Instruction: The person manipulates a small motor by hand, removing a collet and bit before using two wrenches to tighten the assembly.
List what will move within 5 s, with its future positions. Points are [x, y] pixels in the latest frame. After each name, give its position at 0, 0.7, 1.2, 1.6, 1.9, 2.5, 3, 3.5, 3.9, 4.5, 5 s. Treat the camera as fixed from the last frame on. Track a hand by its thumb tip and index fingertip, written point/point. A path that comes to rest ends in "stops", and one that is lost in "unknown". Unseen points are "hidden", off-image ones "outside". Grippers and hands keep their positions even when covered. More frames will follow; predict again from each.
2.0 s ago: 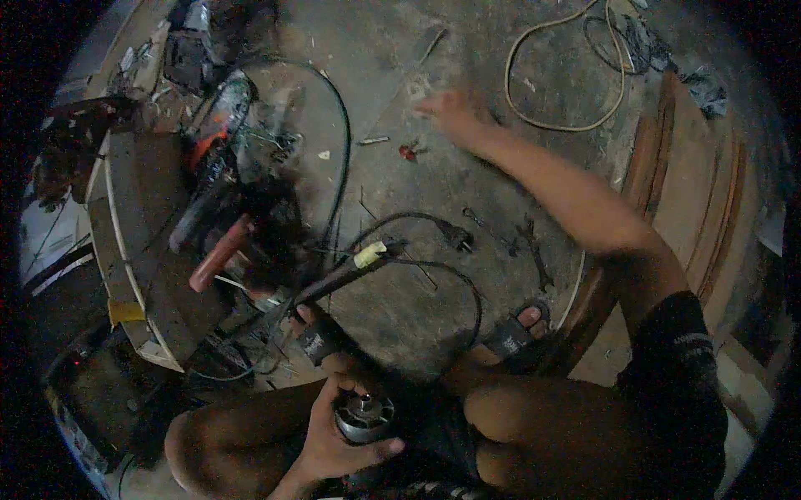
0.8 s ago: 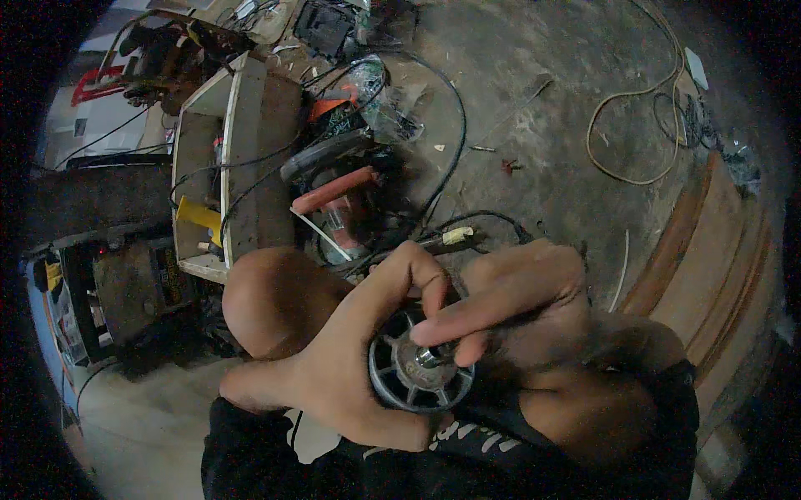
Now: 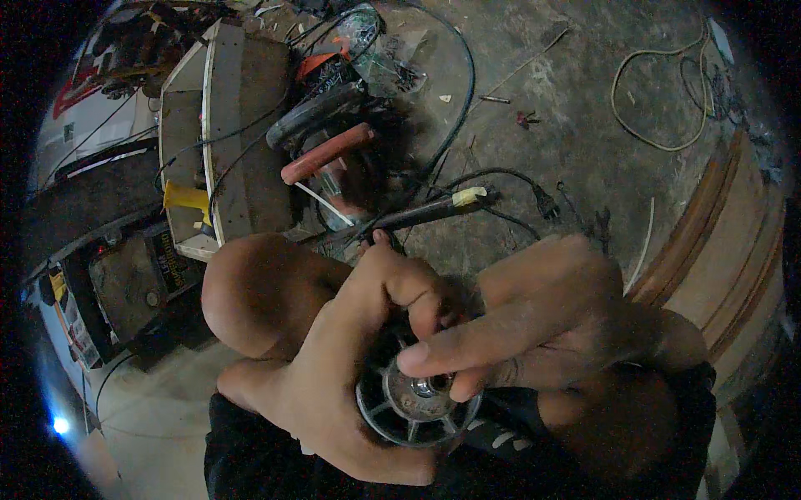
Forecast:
grey trim router motor: [417, 395] [428, 391] [427, 353] [425, 351] [418, 345] [423, 349] [427, 344] [428, 344] [428, 347] stops
black collet nut: hidden hidden [584, 208] [493, 273] [491, 278] [488, 289] [465, 288] [457, 298] [450, 318] [455, 331] [452, 330]
left hand: [446, 445]/[426, 327] [484, 371]/[435, 335] [484, 395]/[448, 298] [478, 425]/[440, 302] [475, 373]/[430, 284] [474, 416]/[427, 303] [492, 408]/[418, 266] [488, 402]/[409, 252] [468, 382]/[398, 231] [476, 394]/[412, 233] [480, 411]/[420, 237]
right hand: [457, 406]/[419, 365] [477, 396]/[451, 365] [599, 237]/[485, 172] [509, 297]/[472, 205] [473, 347]/[462, 269] [482, 362]/[492, 208] [470, 322]/[513, 107] [470, 321]/[513, 110] [458, 340]/[454, 194] [459, 379]/[438, 307] [467, 351]/[447, 312]

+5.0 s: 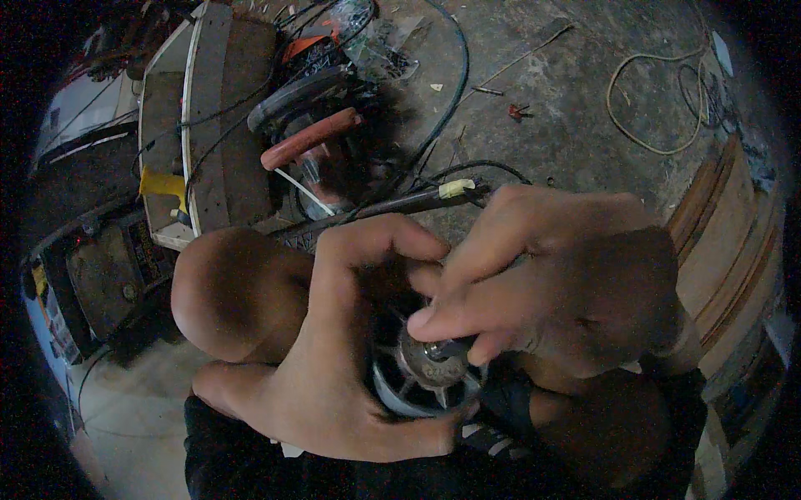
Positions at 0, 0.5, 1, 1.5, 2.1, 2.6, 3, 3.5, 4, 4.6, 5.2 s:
grey trim router motor: [425, 366] [420, 358] [425, 357] [434, 359] [437, 346] [438, 344] [439, 351] [443, 347] [438, 321] [432, 320] [453, 343]
black collet nut: [456, 344] [451, 319] [454, 320] [460, 331] [465, 299] [465, 301] [471, 302] [474, 301] [468, 281] [468, 301] [468, 317]
left hand: [478, 424]/[420, 236] [463, 394]/[418, 288] [474, 410]/[431, 324] [460, 395]/[419, 311] [464, 380]/[425, 305] [456, 395]/[440, 273] [458, 399]/[423, 274] [463, 390]/[441, 304] [461, 377]/[456, 285] [460, 351]/[425, 297] [464, 344]/[447, 315]
right hand: [471, 366]/[451, 324] [469, 374]/[463, 289] [469, 368]/[460, 293] [475, 343]/[461, 311] [474, 353]/[464, 263] [487, 315]/[476, 271] [482, 351]/[487, 264] [481, 345]/[483, 272] [478, 307]/[465, 255] [468, 287]/[459, 262] [471, 343]/[492, 305]

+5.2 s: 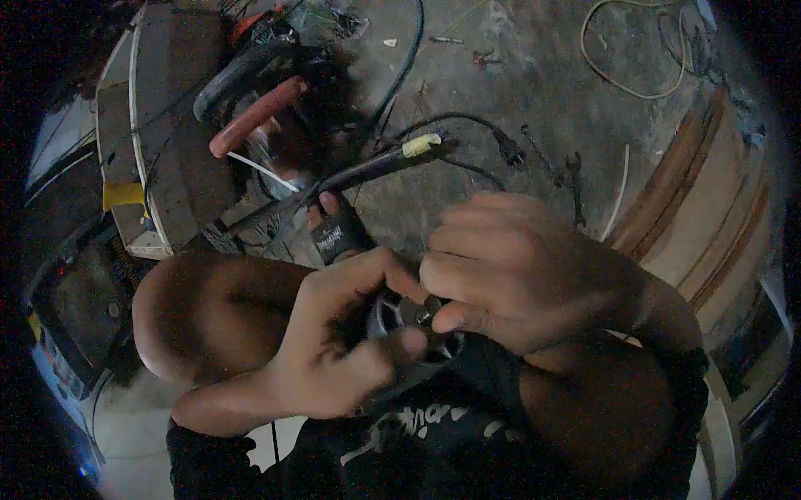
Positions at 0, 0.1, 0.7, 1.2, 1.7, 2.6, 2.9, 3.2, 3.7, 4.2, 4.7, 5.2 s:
grey trim router motor: [416, 340] [421, 341] [412, 367] [398, 350] [402, 355] [401, 325] [412, 335] [397, 346] [394, 342] [388, 340] stops
black collet nut: [432, 307] [438, 316] hidden hidden hidden [408, 298] [425, 309] [407, 323] [406, 317] [400, 316] stops
red router bit: [482, 59] [482, 59] [482, 59] [482, 59] [482, 59] [482, 59] [488, 54] [480, 112] [427, 264] [427, 283] [410, 306] [408, 304]
left hand: [428, 339]/[406, 308] [422, 328]/[412, 308] [414, 369]/[435, 340] [423, 410]/[429, 342] [439, 384]/[401, 329] [440, 355]/[414, 296] [438, 371]/[427, 304] [429, 384]/[423, 319] [425, 386]/[402, 310] [404, 384]/[391, 296] [431, 394]/[423, 285] [392, 387]/[367, 281]
right hand: [436, 339]/[460, 289] [445, 352]/[465, 297] [451, 351]/[439, 338] [441, 324]/[424, 329] [456, 319]/[449, 318] [526, 88]/[526, 59] [482, 73]/[470, 56] [480, 119]/[466, 100] [447, 297]/[404, 220] [442, 319]/[401, 256] [436, 344]/[392, 301] [445, 340]/[391, 284]

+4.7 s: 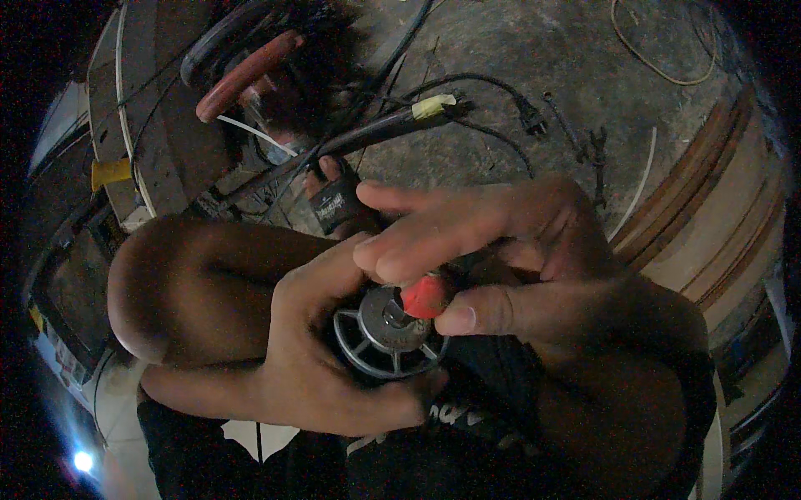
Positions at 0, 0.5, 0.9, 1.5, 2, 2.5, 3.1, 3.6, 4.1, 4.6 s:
grey trim router motor: [390, 332] [394, 329] [393, 305] [377, 304] [383, 310] [395, 306] [399, 305] [405, 313] [416, 319] [379, 334]
black collet nut: [403, 309] [406, 305] [401, 274] [378, 251] [390, 277] [406, 262] [410, 265] [414, 277] [425, 291] [378, 271]
red router bit: [425, 295] [423, 291] [413, 250] [386, 214] [395, 254] [398, 277] [396, 271] [406, 281] [419, 285] [379, 263]
left hand: [444, 394]/[440, 264] [398, 381]/[368, 257] [441, 366]/[410, 240] [426, 317]/[378, 219] [462, 356]/[392, 235] [445, 354]/[378, 216] [452, 342]/[405, 235] [461, 350]/[421, 244] [458, 347]/[421, 269] [424, 322]/[390, 249]
right hand: [455, 341]/[401, 286] [468, 336]/[400, 262] [482, 176]/[463, 128] [493, 149]/[504, 101] [433, 244]/[425, 225] [444, 252]/[406, 216] [431, 252]/[399, 220] [430, 280]/[424, 231] [434, 302]/[424, 258] [419, 259]/[397, 219]

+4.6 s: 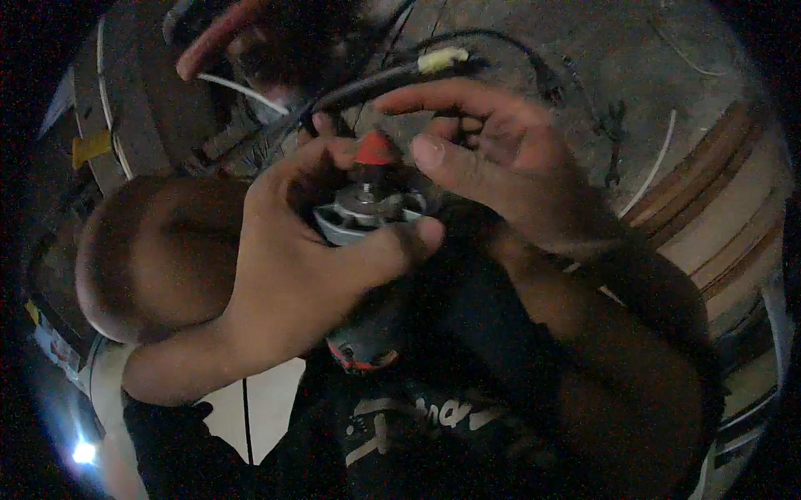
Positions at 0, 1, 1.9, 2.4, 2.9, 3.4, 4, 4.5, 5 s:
grey trim router motor: [370, 256] outside outside outside outside [387, 498] outside [454, 449] [491, 417]
black collet nut: [373, 176] hidden hidden hidden hidden [70, 170] [566, 415] [440, 300] [498, 319]
red router bit: [374, 149] hidden hidden hidden hidden hidden hidden [392, 166] [544, 442]
right hand: [423, 159]/[397, 126] outside/[397, 296] [507, 485]/[444, 254] [510, 480]/[438, 218] [518, 499]/[416, 251] unknown

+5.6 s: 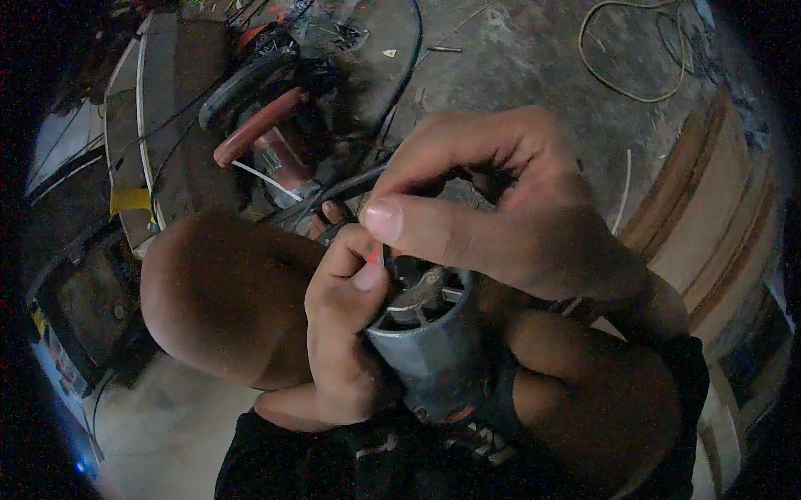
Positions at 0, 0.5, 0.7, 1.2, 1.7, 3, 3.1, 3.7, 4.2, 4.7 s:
grey trim router motor: [429, 344] [411, 321] [429, 308] [426, 305] [430, 305] [447, 313] [457, 315] [436, 336] [433, 338] [447, 347]
black collet nut: [407, 267] [360, 246] [384, 233] [401, 234] [406, 234] [423, 232] [433, 230] [423, 264] [416, 267] [431, 263]
red router bit: [379, 256] [347, 224] [371, 211] [393, 211] [397, 209] [416, 211] [427, 209] [416, 235] [408, 238] [425, 238]
silver combination wrench: hidden [542, 160] [542, 160] [553, 151] [548, 194] [547, 278] [554, 255] [542, 295] [540, 294] [542, 282]
dark open-ended wrench: hidden [582, 205] [573, 201] [536, 185] [440, 152] [440, 152] [440, 152] [460, 191] [574, 188] [619, 178]
left hand: [366, 256]/[401, 243] [317, 254]/[365, 210] [393, 290]/[376, 195] [477, 319]/[406, 218] [482, 326]/[407, 207] [459, 261]/[439, 207] [465, 266]/[441, 213] [455, 298]/[429, 237] [454, 304]/[432, 244] [458, 295]/[440, 246]
right hand: [393, 218]/[391, 218] [566, 187]/[580, 170] [539, 181]/[558, 165] [550, 166]/[553, 149] [552, 211]/[576, 196] [537, 203]/[529, 193] [514, 171]/[510, 149] [446, 202]/[444, 184] [496, 165]/[496, 162] [513, 241]/[474, 228]

